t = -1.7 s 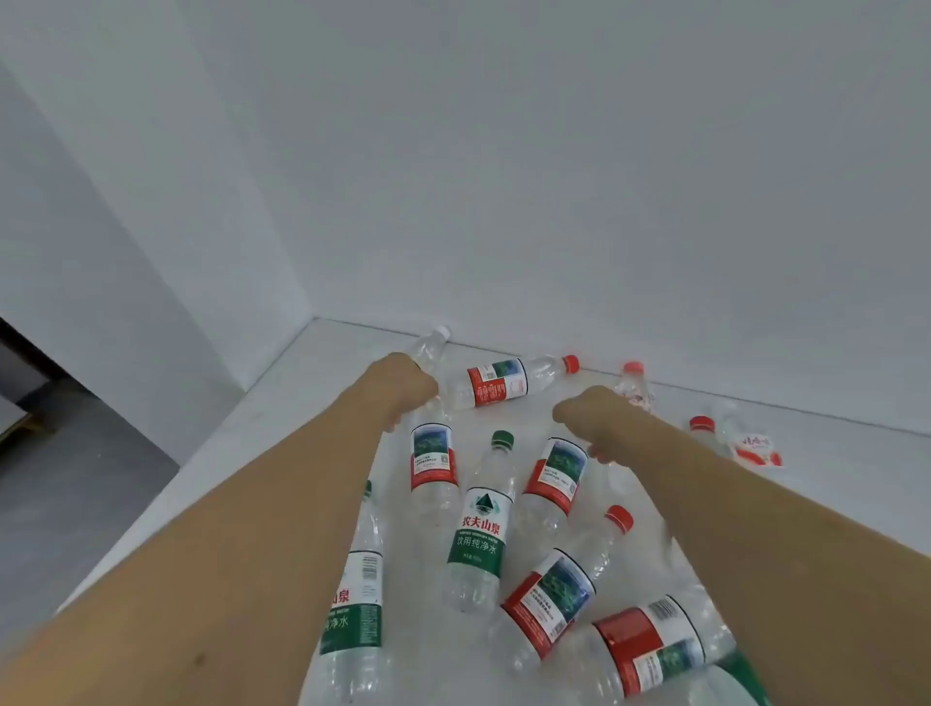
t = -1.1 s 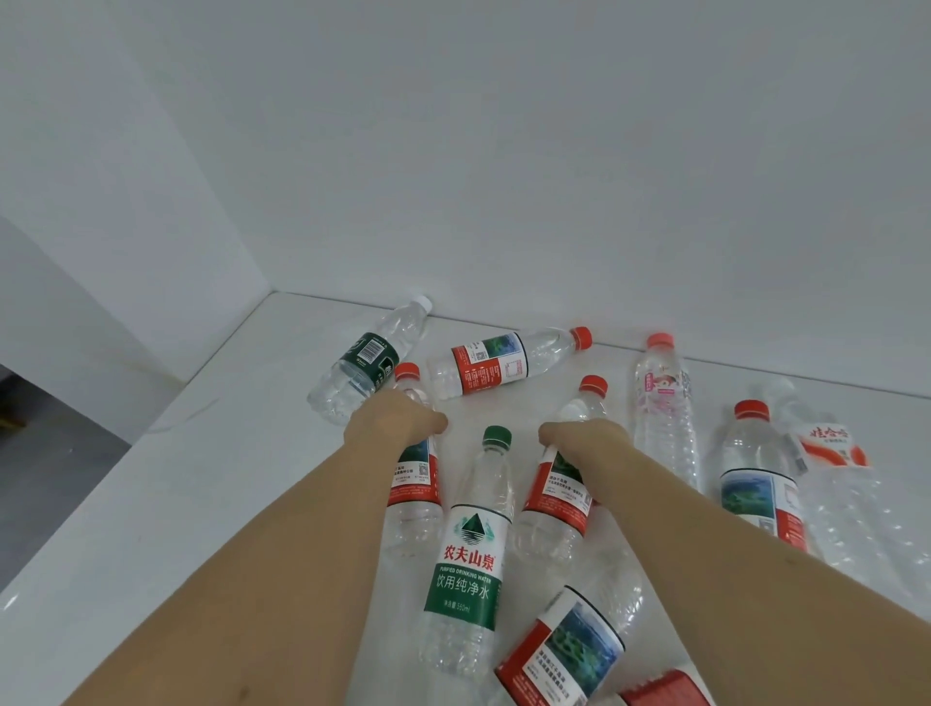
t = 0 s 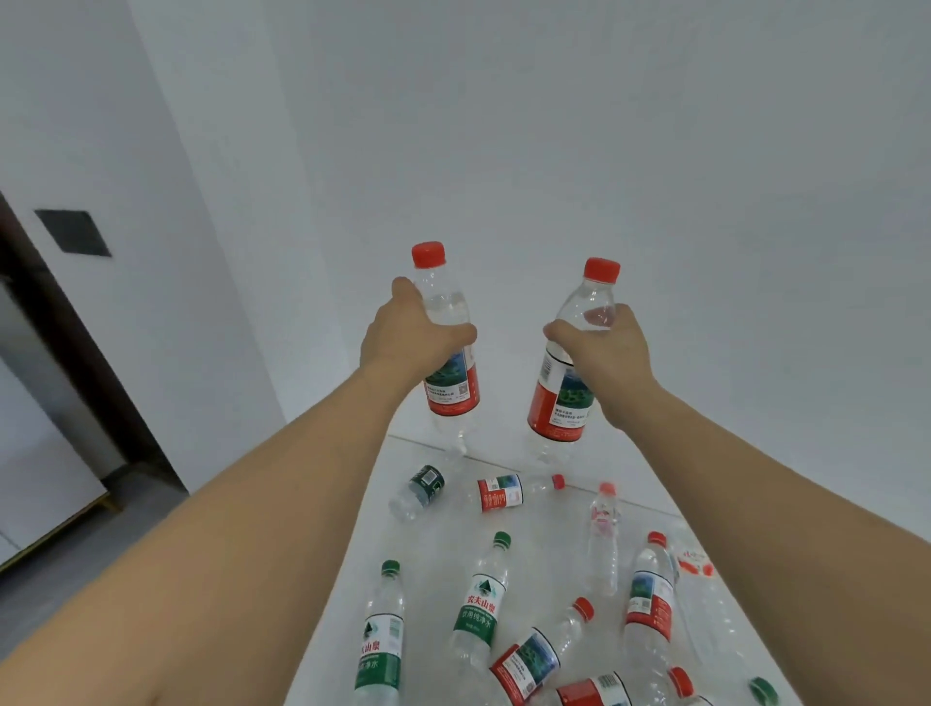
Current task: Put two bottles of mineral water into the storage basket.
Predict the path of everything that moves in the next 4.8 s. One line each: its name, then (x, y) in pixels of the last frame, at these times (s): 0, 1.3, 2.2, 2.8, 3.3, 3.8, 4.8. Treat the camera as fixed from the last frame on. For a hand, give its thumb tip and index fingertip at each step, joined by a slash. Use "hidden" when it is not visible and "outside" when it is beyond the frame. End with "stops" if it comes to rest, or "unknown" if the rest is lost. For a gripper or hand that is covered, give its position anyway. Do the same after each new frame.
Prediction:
red-capped water bottle with red label: (447, 357) outside outside outside outside outside outside
red-capped water bottle with red label: (572, 364) outside outside outside outside outside outside
left hand: (471, 329)/(426, 298) outside outside outside outside outside outside
right hand: (552, 323)/(584, 311) outside outside outside outside outside outside

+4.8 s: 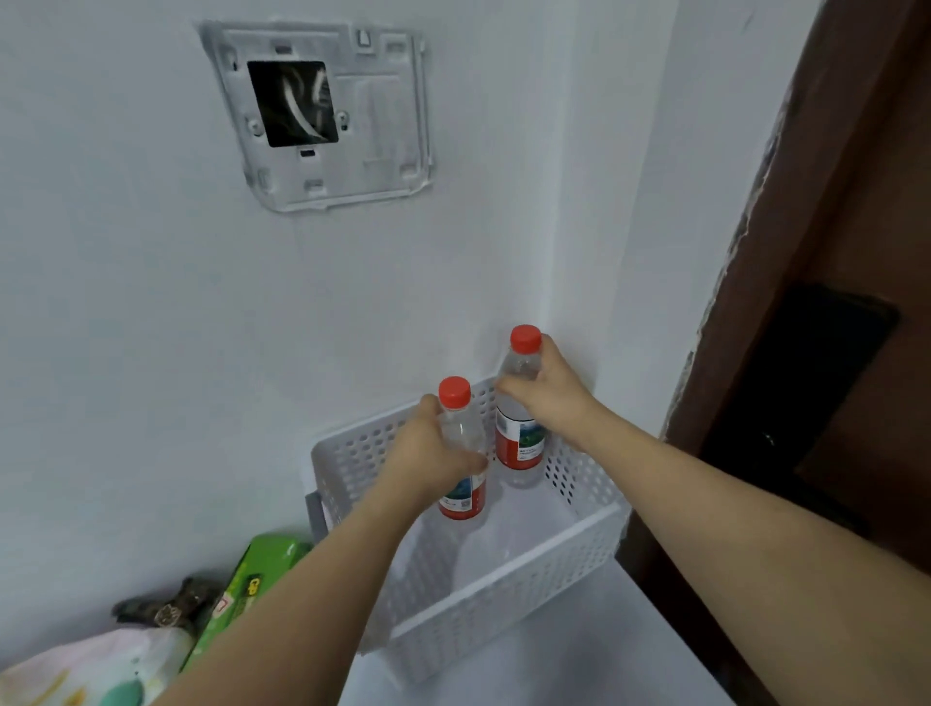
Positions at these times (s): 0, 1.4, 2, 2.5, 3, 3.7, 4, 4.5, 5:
red-capped water bottle with red label: (461, 459) (484, 446) (492, 487) stops
red-capped water bottle with red label: (521, 412) (526, 428) (536, 445) stops
left hand: (491, 460)/(459, 406) (502, 433)/(463, 400) (602, 371)/(583, 295) unknown
right hand: (493, 382)/(507, 351) (527, 379)/(537, 342) (814, 453)/(885, 318) unknown

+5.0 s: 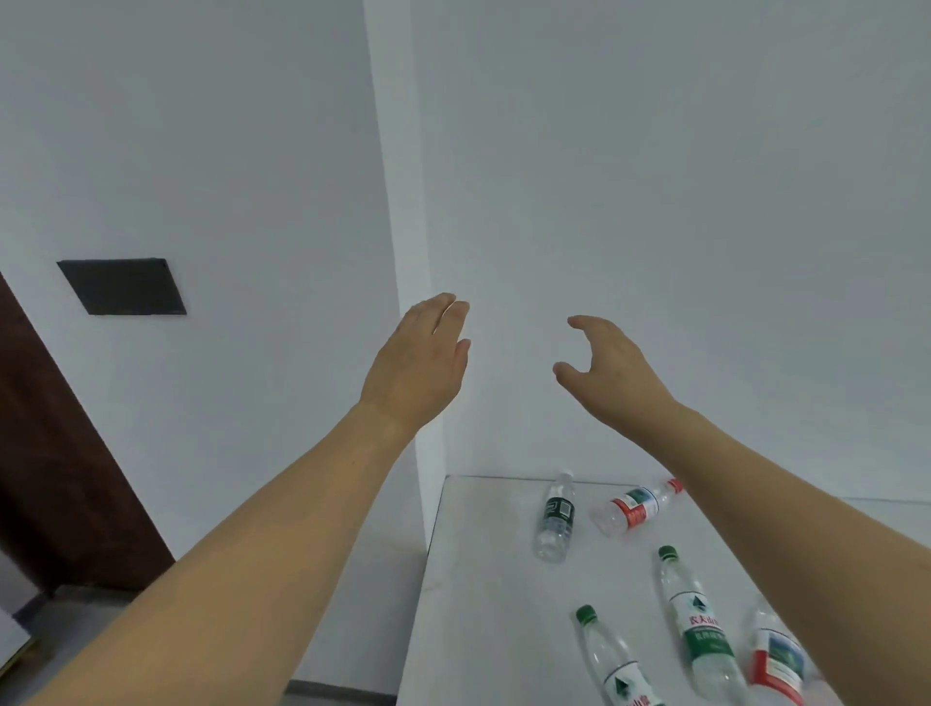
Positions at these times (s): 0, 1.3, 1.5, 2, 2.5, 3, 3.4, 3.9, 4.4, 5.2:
red-capped water bottle with red label: (778, 662) (778, 662) (778, 662) (745, 626) (727, 484) (714, 340) (607, 320) (351, 346) (88, 342) outside
white-capped water bottle with red and white label: hidden (861, 556) (861, 556) (866, 560) outside outside outside (730, 428) (243, 371) outside
left hand: (457, 343)/(454, 310) (786, 497)/(760, 493) (840, 543)/(811, 543) (848, 562)/(803, 549) (878, 467)/(830, 448) outside/(872, 307) (879, 326)/(785, 285) (482, 372)/(367, 311) (75, 341)/outside outside
right hand: (561, 361)/(572, 314) (855, 518)/(860, 516) (832, 518)/(831, 521) (817, 518)/(829, 522) (895, 438)/(902, 446) outside outside (616, 265)/(615, 266) (206, 266)/(224, 269) outside

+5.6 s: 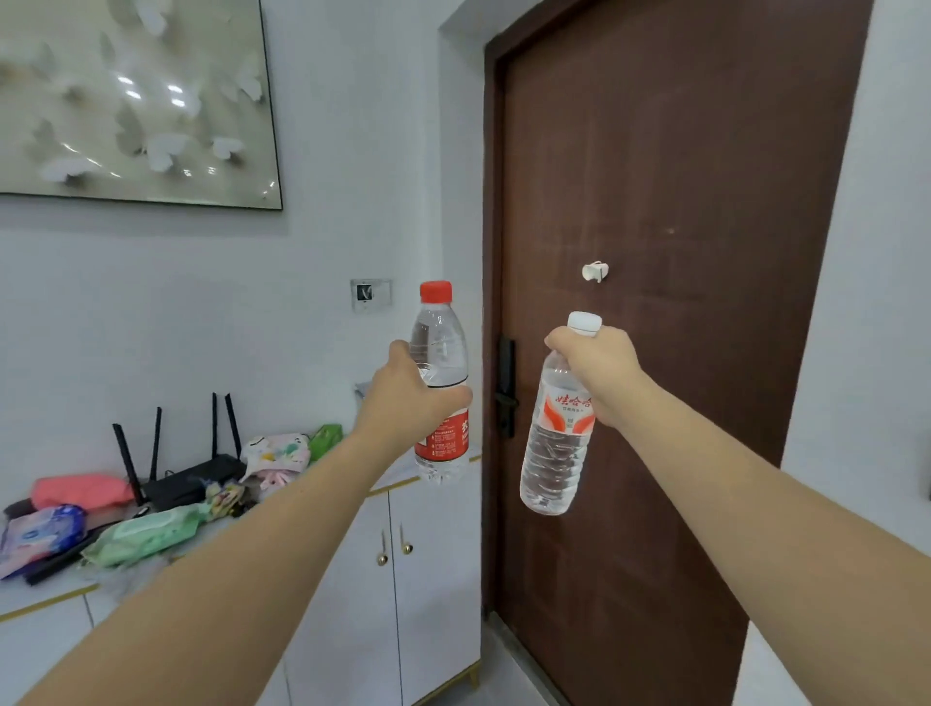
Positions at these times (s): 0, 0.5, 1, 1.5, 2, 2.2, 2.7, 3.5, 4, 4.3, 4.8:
red-capped water bottle with red label: (439, 384) (349, 339) (347, 323) (367, 338) (370, 371) (367, 376) stops
white-capped water bottle with red and white label: (561, 416) (439, 364) (404, 342) (393, 360) (391, 390) stops
left hand: (469, 390)/(428, 358) (371, 344)/(343, 330) (363, 326)/(341, 320) (377, 344)/(361, 338) (380, 374)/(363, 372) (376, 378)/(362, 376) (379, 389)/(364, 379) (376, 384)/(367, 382) (382, 358)/(375, 345) (411, 344)/(410, 334) (491, 348)/(494, 333)
right hand: (550, 339)/(555, 342) (429, 311)/(437, 312) (404, 301)/(414, 302) (383, 332)/(389, 332) (382, 371)/(390, 368) (381, 371)/(388, 367) (382, 374)/(385, 370) (385, 374)/(389, 362) (401, 354)/(409, 342) (430, 347)/(444, 332) (514, 361)/(533, 339)

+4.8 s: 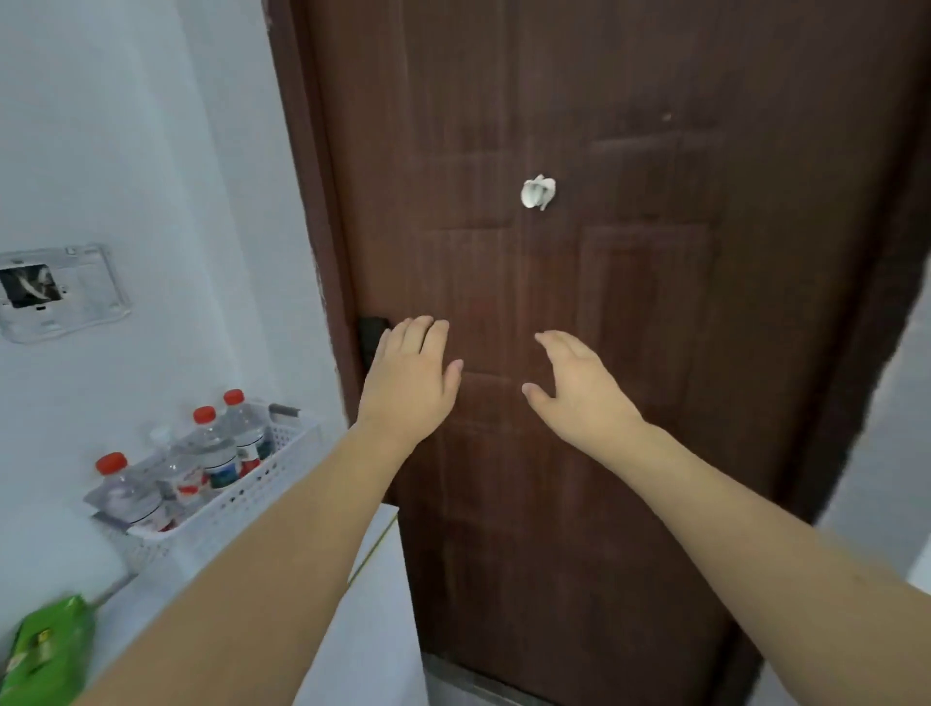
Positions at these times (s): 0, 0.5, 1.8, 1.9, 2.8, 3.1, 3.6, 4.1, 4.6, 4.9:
left hand: (454, 360)/(438, 328) (769, 411)/(740, 362) outside unknown
right hand: (528, 380)/(541, 328) (903, 447)/(899, 373) unknown

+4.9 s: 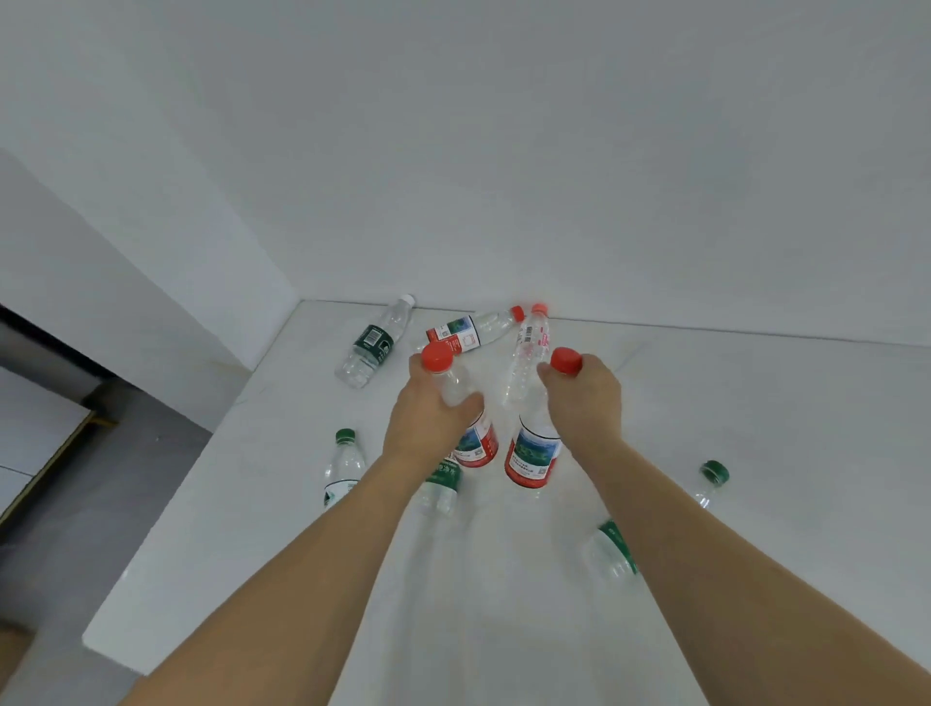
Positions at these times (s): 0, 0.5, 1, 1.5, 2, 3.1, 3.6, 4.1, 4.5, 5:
red-capped water bottle with red label: (463, 412) (109, 284) outside outside outside outside outside outside outside outside
red-capped water bottle with red label: (540, 429) (261, 292) outside outside outside outside outside outside outside outside
left hand: (480, 392)/(446, 359) (95, 218)/(26, 186) outside outside outside outside outside outside outside outside
right hand: (547, 356)/(561, 362) (191, 157)/(246, 164) outside outside outside outside outside outside outside outside

